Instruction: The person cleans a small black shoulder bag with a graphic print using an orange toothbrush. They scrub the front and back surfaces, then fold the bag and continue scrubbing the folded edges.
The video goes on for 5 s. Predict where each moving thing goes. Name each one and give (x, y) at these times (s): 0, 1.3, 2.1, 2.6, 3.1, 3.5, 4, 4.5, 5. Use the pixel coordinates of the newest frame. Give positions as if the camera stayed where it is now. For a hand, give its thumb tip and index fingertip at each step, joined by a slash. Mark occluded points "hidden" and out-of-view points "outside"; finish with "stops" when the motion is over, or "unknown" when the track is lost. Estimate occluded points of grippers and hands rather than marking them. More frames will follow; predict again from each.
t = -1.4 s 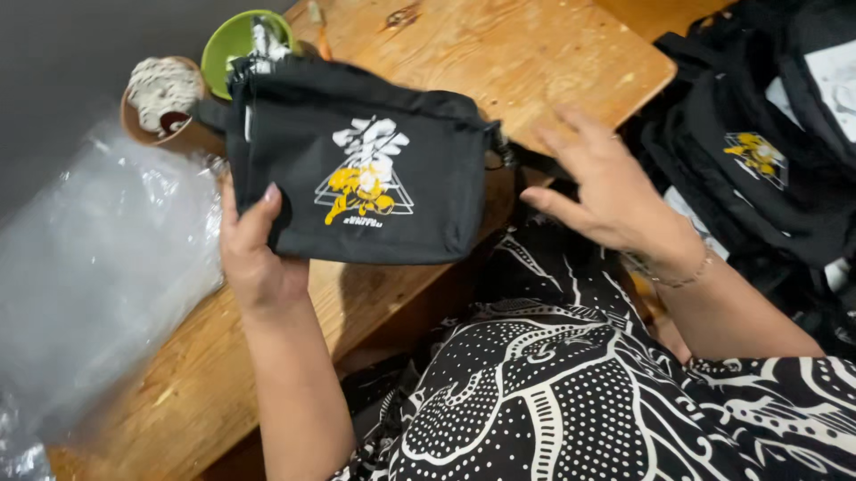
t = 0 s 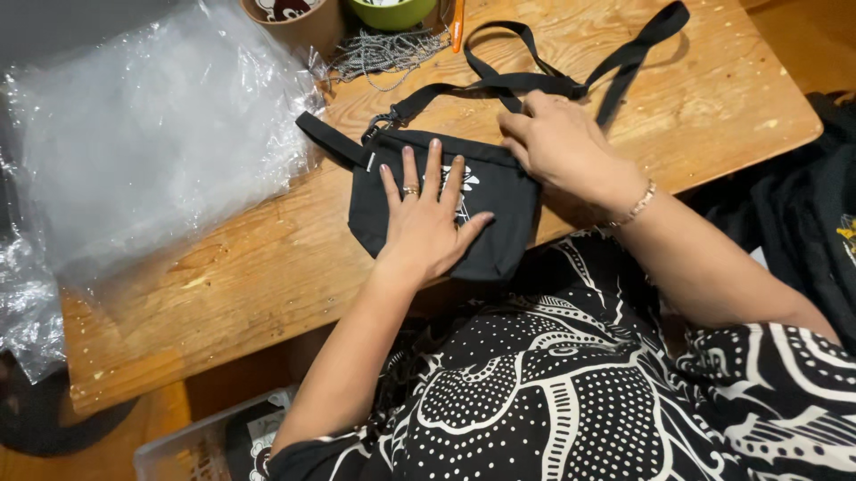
small black shoulder bag with graphic print: (448, 207) (484, 202) (454, 175) (454, 169) stops
orange toothbrush: (457, 23) (457, 23) outside outside outside (358, 0) (361, 123) (400, 120) (452, 101)
left hand: (490, 214)/(459, 157) (442, 159)/(436, 150) (411, 136)/(399, 122) (406, 130)/(395, 121) (401, 129)/(391, 118) (390, 121)/(386, 107) (374, 114)/(383, 104) (376, 133)/(381, 101) (379, 137)/(386, 112)
right hand: (502, 144)/(507, 127) (514, 92)/(525, 87) (459, 29)/(466, 15) (472, 23)/(486, 1) outside (458, 47)/(480, 66) (473, 151)/(457, 139) (503, 140)/(488, 132) (541, 119)/(540, 109)

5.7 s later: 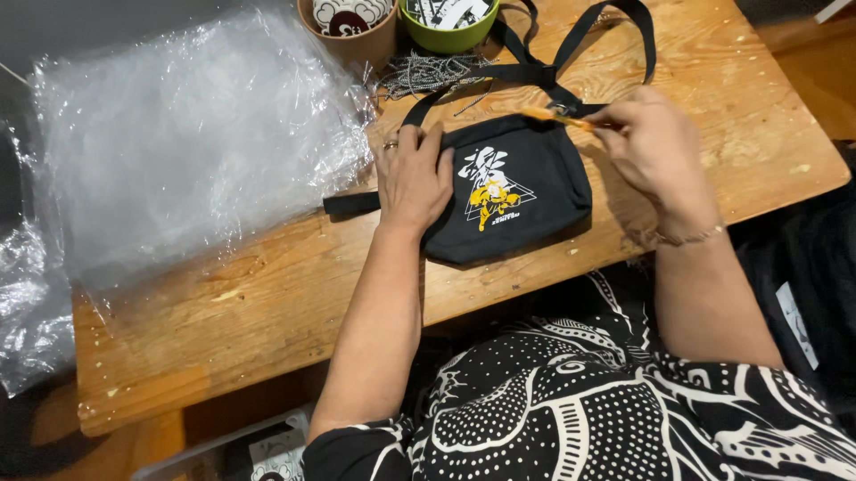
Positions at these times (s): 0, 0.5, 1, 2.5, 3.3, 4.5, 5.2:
small black shoulder bag with graphic print: (498, 188) (496, 177) (497, 183) (505, 164) (501, 163) stops
orange toothbrush: (575, 122) (560, 141) (532, 215) (475, 209) (556, 161) (533, 198) (572, 135)
left hand: (450, 152)/(443, 123) (455, 146)/(440, 119) (459, 159)/(457, 131) (474, 151)/(451, 109) (478, 151)/(453, 116) (478, 157)/(455, 129) (495, 169)/(456, 130)
right hand: (591, 126)/(591, 124) (586, 147)/(577, 144) (566, 220)/(554, 213) (495, 225)/(483, 219) (583, 175)/(572, 169) (556, 200)/(546, 191) (599, 148)/(592, 138)

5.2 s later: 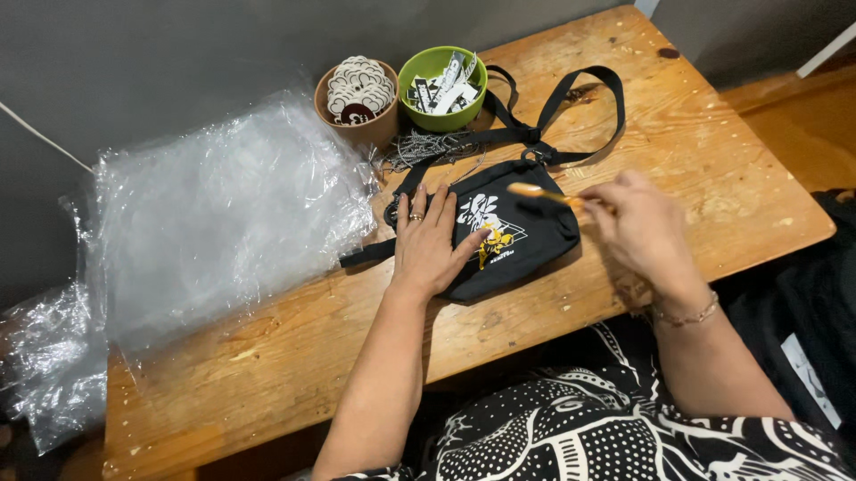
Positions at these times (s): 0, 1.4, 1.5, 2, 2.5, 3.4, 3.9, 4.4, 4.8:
orange toothbrush: (559, 199) (517, 245) (549, 200) (568, 188) (539, 183) (532, 253) (567, 173) (612, 142) (625, 201)
left hand: (488, 233)/(453, 197) (474, 220)/(455, 196) (475, 220)/(456, 194) (475, 219)/(455, 194) (485, 224)/(454, 192) (491, 228)/(457, 193) (506, 277)/(464, 195) (504, 278)/(463, 196) (468, 209)/(445, 178)
right hand: (585, 210)/(579, 201) (533, 245)/(530, 237) (572, 207)/(570, 201) (595, 197)/(595, 192) (569, 194)/(565, 193) (550, 251)/(544, 240) (589, 186)/(585, 183) (629, 149)/(631, 155) (612, 204)/(629, 185)

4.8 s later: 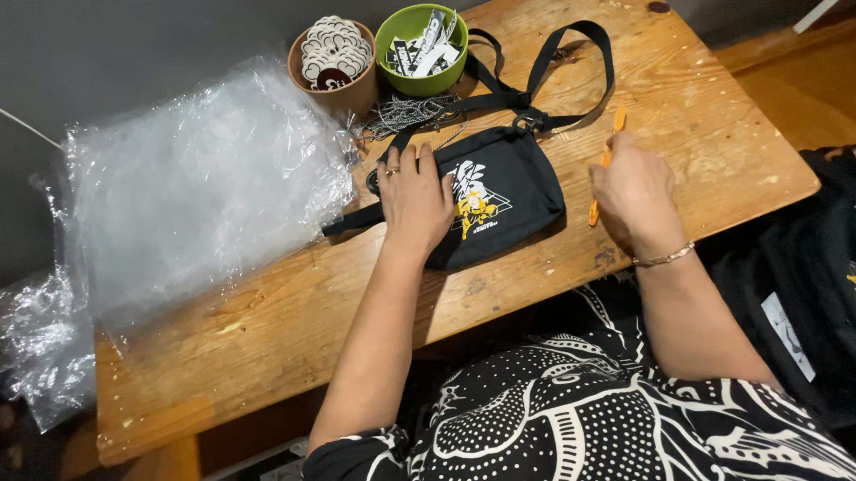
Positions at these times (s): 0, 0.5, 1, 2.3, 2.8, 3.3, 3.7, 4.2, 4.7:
small black shoulder bag with graphic print: (476, 198) (484, 204) (481, 209) (484, 219) (483, 221) (486, 223) (492, 233) (493, 222) (493, 224)
orange toothbrush: (606, 163) (601, 123) stops
left hand: (449, 177)/(425, 145) (442, 170)/(439, 160) (414, 152)/(391, 159) (444, 167)/(437, 160) (443, 163)/(430, 161) (440, 164)/(427, 154) (458, 178)/(457, 135) (479, 184)/(472, 165) (480, 184)/(474, 164)
right hand: (595, 168)/(613, 148) (481, 155)/(469, 137) (469, 160)/(475, 147) (455, 173)/(456, 155) (453, 175)/(459, 154) (466, 185)/(481, 168) (465, 190)/(476, 179) (505, 104)/(561, 80) (524, 112)/(540, 90)

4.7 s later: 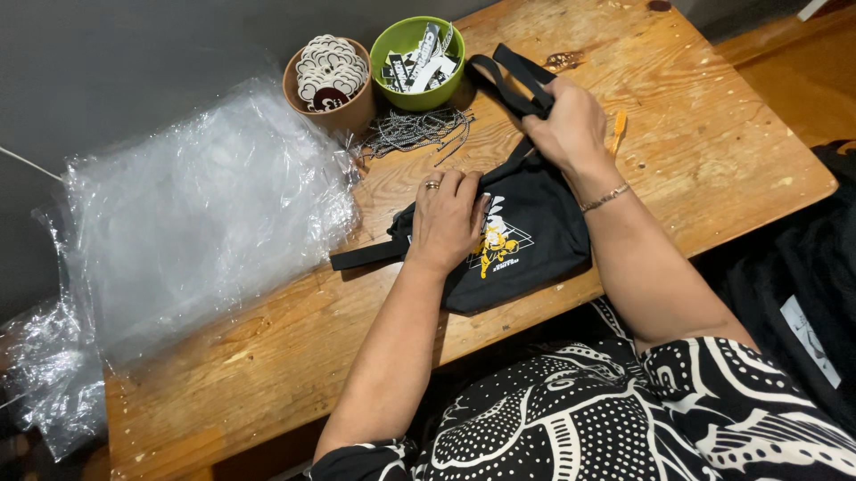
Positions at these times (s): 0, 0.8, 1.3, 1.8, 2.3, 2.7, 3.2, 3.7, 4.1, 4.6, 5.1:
left hand: (485, 198)/(478, 178) (481, 200)/(481, 175) (489, 195)/(468, 168) (491, 200)/(467, 192) (501, 204)/(445, 190) (508, 206)/(438, 147) (492, 193)/(443, 160) (503, 218)/(471, 177) (526, 215)/(464, 134) (522, 181)/(487, 178) (470, 197)/(448, 193)
right hand: (527, 121)/(542, 97) (483, 168)/(474, 148) (503, 171)/(482, 167) (513, 136)/(501, 113) (515, 130)/(505, 121) (508, 132)/(501, 119) (512, 134)/(498, 123) (494, 142)/(484, 128) (496, 139)/(487, 129) (499, 136)/(491, 124) (500, 131)/(492, 112)

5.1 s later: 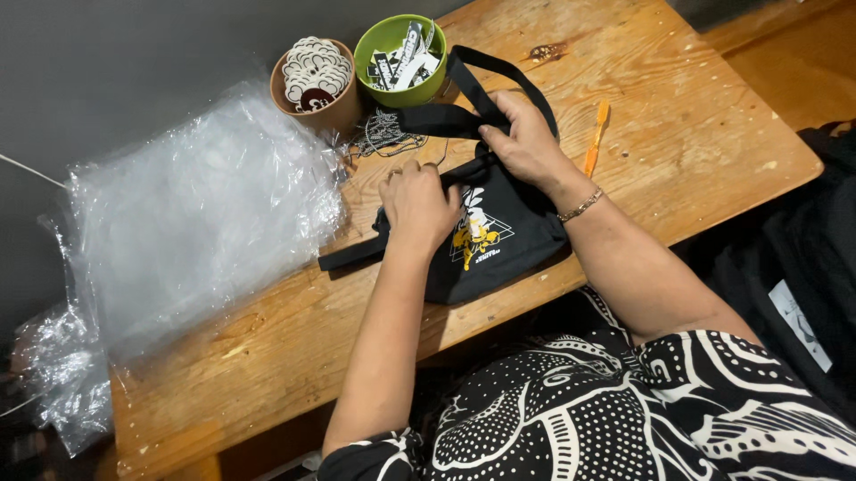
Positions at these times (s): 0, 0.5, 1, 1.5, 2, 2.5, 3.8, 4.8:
small black shoulder bag with graphic print: (480, 230) (488, 234) (496, 243) (497, 243) (500, 249) (489, 244) (483, 251) (487, 275)
left hand: (456, 191)/(434, 188) (462, 181)/(458, 195) (483, 186)/(465, 188) (483, 191)/(461, 199) (493, 199)/(474, 201) (479, 186)/(452, 187) (460, 184)/(435, 202) (483, 214)/(459, 222)
right hand: (481, 125)/(473, 107) (472, 153)/(462, 141) (480, 159)/(486, 169) (500, 115)/(514, 102) (514, 132)/(512, 121) (480, 205)/(461, 164) (476, 193)/(476, 182) (476, 166)/(469, 175)

